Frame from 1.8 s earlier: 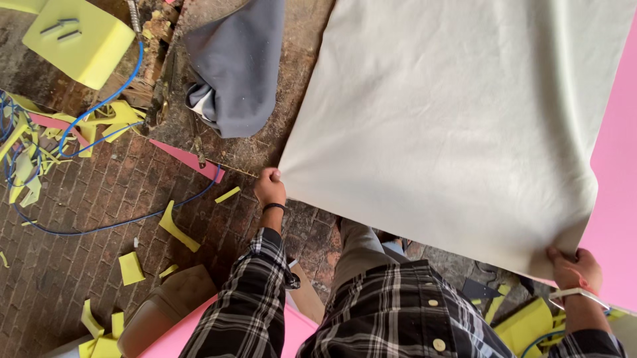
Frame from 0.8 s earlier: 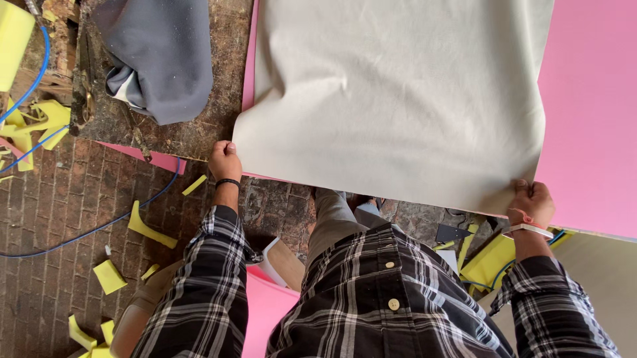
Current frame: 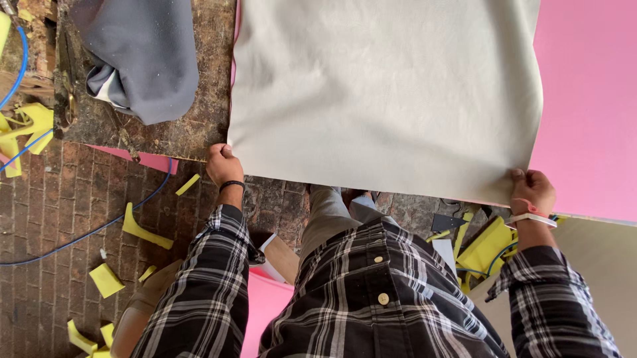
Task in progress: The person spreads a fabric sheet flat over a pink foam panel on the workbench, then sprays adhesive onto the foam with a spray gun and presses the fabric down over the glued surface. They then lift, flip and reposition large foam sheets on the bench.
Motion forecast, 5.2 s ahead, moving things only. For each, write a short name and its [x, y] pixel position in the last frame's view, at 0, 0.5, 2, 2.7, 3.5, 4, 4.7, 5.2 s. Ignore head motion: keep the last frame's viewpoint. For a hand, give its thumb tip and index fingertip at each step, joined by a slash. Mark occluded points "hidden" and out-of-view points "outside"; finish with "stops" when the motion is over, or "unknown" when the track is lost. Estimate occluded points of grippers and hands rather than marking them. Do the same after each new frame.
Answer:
cream and dark grey fabric sheet: [386, 94] [380, 90] outside outside outside outside outside [422, 19]
left hand: [226, 145]/[226, 147] [234, 150]/[228, 149] [269, 45]/[260, 16] [249, 5]/outside outside [394, 4]/outside outside outside
right hand: [515, 167]/[521, 175] [517, 179]/[520, 182] outside outside outside outside outside [544, 104]/[566, 103]

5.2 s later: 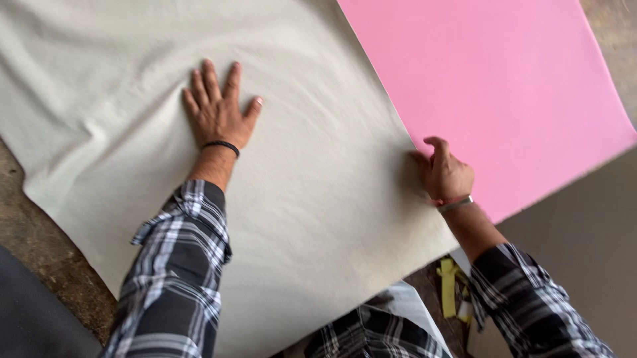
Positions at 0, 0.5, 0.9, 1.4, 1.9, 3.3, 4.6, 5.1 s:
cream and dark grey fabric sheet: [239, 159] [208, 177] [192, 134] [115, 112] [38, 114] [87, 71] [160, 50] [158, 38]
left hand: [259, 98]/[234, 62] [388, 309]/[398, 269] [148, 178]/[113, 154] [59, 131]/[21, 103] [30, 112]/outside outside outside outside
right hand: [410, 150]/[429, 137] [442, 251]/[460, 234] [211, 203]/[203, 162] [80, 69]/[66, 50] outside outside outside outside

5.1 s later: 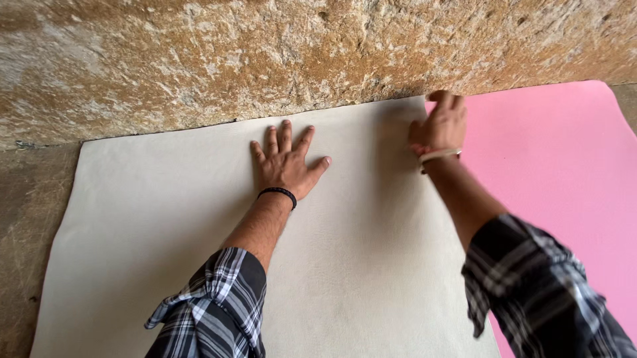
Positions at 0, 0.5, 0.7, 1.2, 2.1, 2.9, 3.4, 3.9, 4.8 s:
cream and dark grey fabric sheet: [289, 259] [277, 271] [277, 271] [277, 271] [277, 271] outside [216, 334] stops
left hand: [326, 162]/[310, 129] [310, 155]/[307, 128] [315, 161]/[308, 130] [370, 339]/[360, 286] outside outside outside outside outside
right hand: [421, 125]/[434, 101] [361, 139]/[392, 105] [352, 194]/[372, 151] [416, 308]/[458, 266] outside outside outside outside outside

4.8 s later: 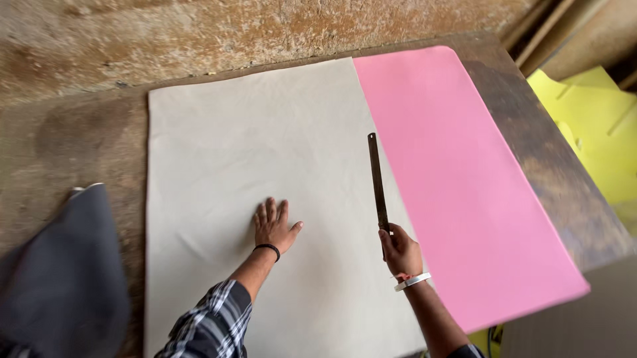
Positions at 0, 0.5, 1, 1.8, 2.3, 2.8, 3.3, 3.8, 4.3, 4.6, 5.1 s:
narrow pink foam sheet with rounded corner: [463, 184] [463, 184] [463, 184] [463, 184] [463, 184] [463, 184] [463, 184] [463, 184] [463, 184] [463, 184] [411, 176]
long metal hacksaw blade: [378, 184] [379, 93] [363, 74] [372, 98] [389, 139] [398, 170] [415, 222] [438, 309] outside [528, 304] [499, 202]
left hand: [301, 223]/[283, 200] [366, 145]/[357, 126] [365, 147]/[356, 129] [363, 150]/[355, 129] [361, 150]/[354, 131] [386, 233]/[378, 204] [400, 284]/[391, 252] [407, 326]/[400, 293] [403, 322]/[391, 290] [396, 329]/[387, 297] [441, 320]/[424, 270]
right hand: [381, 232]/[384, 229] [380, 136]/[380, 122] [366, 118]/[365, 104] [374, 147]/[373, 133] [392, 193]/[390, 178] [402, 231]/[401, 214] [415, 272]/[414, 254] [439, 357]/[437, 336] outside [518, 345]/[518, 340] [496, 231]/[499, 229]

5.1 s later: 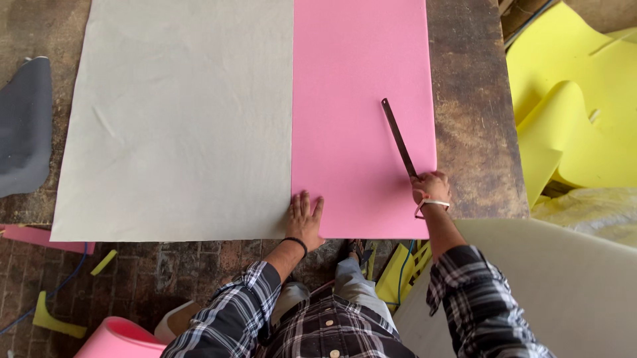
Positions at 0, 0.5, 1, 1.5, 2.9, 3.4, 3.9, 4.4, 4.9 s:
cream and dark grey fabric sheet: [184, 109] [184, 109] [194, 106] [187, 90] [277, 87] [286, 101] [298, 107] [328, 83] [325, 57]
narrow pink foam sheet with rounded corner: [361, 109] [447, 112] [488, 100] stops
wide pink foam panel: hidden hidden [296, 96] [281, 141] [252, 191] [177, 94] stops
long metal hacksaw blade: [399, 139] [517, 137] [330, 114] [278, 36] [253, 152] [295, 167] [335, 125] hidden hidden
left hand: [322, 240]/[320, 195] [354, 223]/[358, 198] [258, 221]/[250, 228] [208, 196]/[215, 200] [116, 153]/[119, 160] [124, 184]/[119, 179] [212, 141]/[219, 130] [324, 131]/[330, 118] [146, 175]/[151, 169]
right hand: [413, 176]/[420, 176] [526, 179]/[531, 184] [362, 143]/[359, 135] [272, 82]/[276, 94] [244, 197]/[246, 197] [289, 208]/[294, 197] [338, 161]/[353, 150] [382, 131]/[393, 125] [211, 122]/[208, 116]

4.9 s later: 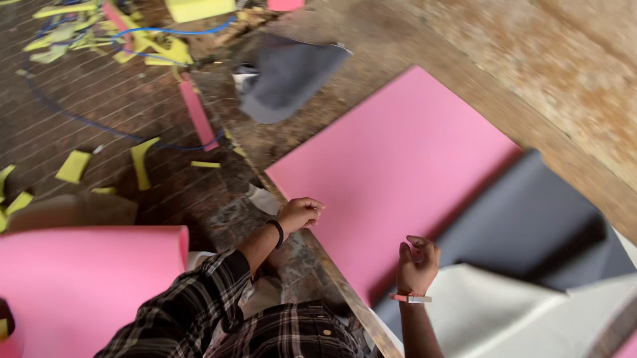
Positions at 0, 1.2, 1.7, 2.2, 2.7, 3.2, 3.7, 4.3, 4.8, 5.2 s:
metal spray gun: hidden outside outside outside outside [312, 1] [423, 97] [484, 100] [602, 198] [517, 267]
blue air hose: [202, 44] [202, 44] [202, 44] [139, 61] [108, 43] [192, 130] [296, 205] [302, 202] [351, 248] [330, 277]
left hand: [318, 212]/[323, 208] [173, 109]/[179, 108] [205, 68]/[212, 69] [267, 31]/[263, 26] [232, 52]/[232, 38] [259, 150]/[256, 162] [290, 192]/[278, 197] [286, 195]/[279, 199] [348, 248]/[340, 246] [333, 274]/[329, 266]
right hand: [404, 244]/[409, 239] [233, 95]/[234, 91] [231, 59]/[233, 56] [234, 70]/[239, 68] [222, 36]/[248, 33] [333, 82]/[345, 75] [415, 144]/[419, 147] [460, 139]/[468, 142] [547, 212]/[565, 210] [466, 285]/[472, 277]

